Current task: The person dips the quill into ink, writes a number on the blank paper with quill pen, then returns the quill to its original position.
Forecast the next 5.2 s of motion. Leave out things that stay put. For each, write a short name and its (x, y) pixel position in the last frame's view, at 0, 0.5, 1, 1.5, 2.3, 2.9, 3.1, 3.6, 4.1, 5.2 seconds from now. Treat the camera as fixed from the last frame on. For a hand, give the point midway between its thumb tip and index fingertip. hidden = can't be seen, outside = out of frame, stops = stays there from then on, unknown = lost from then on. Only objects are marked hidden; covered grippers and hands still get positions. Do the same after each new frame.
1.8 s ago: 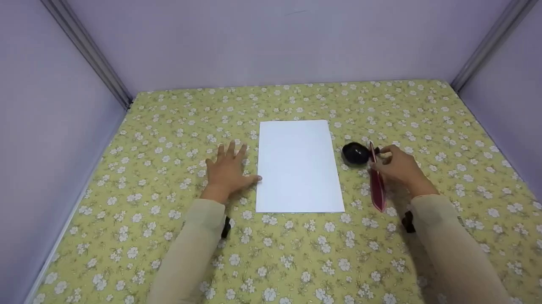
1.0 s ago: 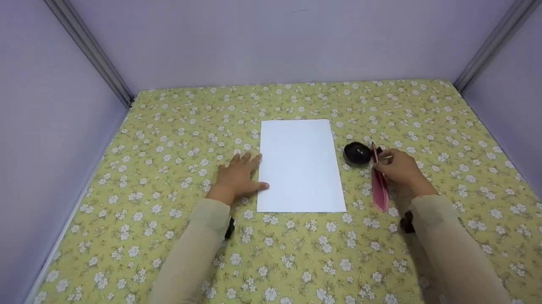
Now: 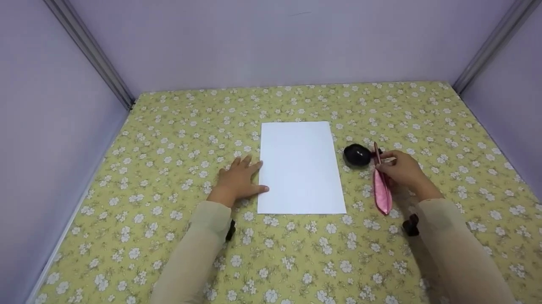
magenta feather quill pen: (380, 180) (380, 177) (383, 172) (386, 163) (401, 160) (412, 148) (411, 145) (404, 141) (396, 145) (387, 134)
right hand: (377, 161) (376, 154) (379, 151) (386, 149) (383, 148) (378, 150) (376, 148) (372, 149) (367, 154) (361, 137)

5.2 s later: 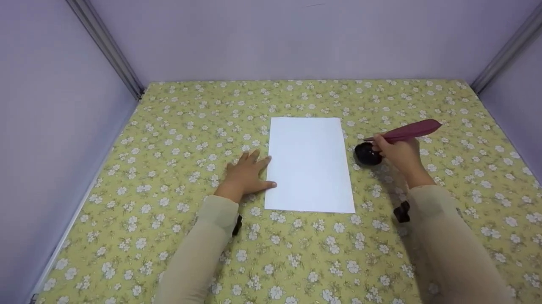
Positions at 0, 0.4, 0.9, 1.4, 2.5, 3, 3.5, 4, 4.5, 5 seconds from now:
magenta feather quill pen: (401, 133) (383, 126) (365, 125) (351, 126) (341, 132) (334, 136) (331, 140) (328, 147) (329, 153) (332, 158)
right hand: (373, 135) (356, 129) (341, 127) (328, 131) (320, 138) (313, 144) (309, 150) (306, 159) (306, 165) (308, 172)

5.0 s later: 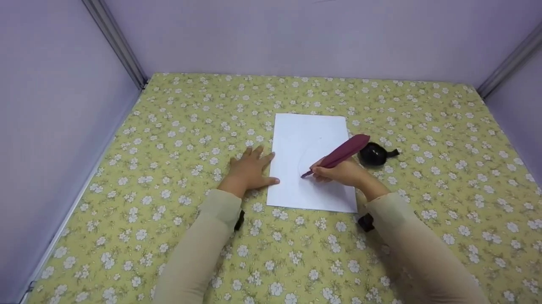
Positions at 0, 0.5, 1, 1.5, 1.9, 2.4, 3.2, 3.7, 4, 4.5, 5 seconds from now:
magenta feather quill pen: (336, 156) (342, 160) (353, 161) (362, 160) (364, 157) (366, 152) (361, 145) (355, 142) (352, 142) (345, 142) (340, 145)
right hand: (312, 169) (318, 174) (328, 176) (337, 173) (340, 170) (340, 163) (336, 155) (331, 152) (328, 151) (321, 151) (317, 154)

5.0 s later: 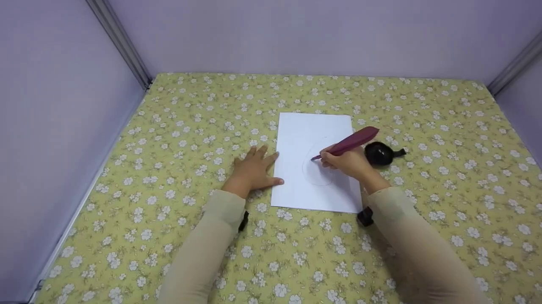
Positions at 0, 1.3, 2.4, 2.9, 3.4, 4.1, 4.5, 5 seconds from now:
magenta feather quill pen: (346, 144) (337, 149) (368, 123) (386, 121) (411, 126) (432, 137) (440, 142) (444, 149)
right hand: (321, 154) (313, 160) (332, 116) (351, 109) (375, 112) (396, 124) (404, 131) (410, 138)

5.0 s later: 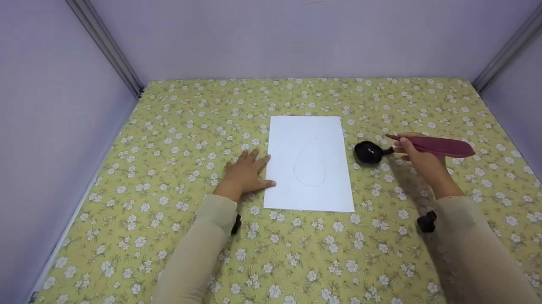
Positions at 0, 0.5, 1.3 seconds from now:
magenta feather quill pen: (430, 145) (412, 164) (395, 181)
right hand: (397, 136) (390, 155) (385, 175)

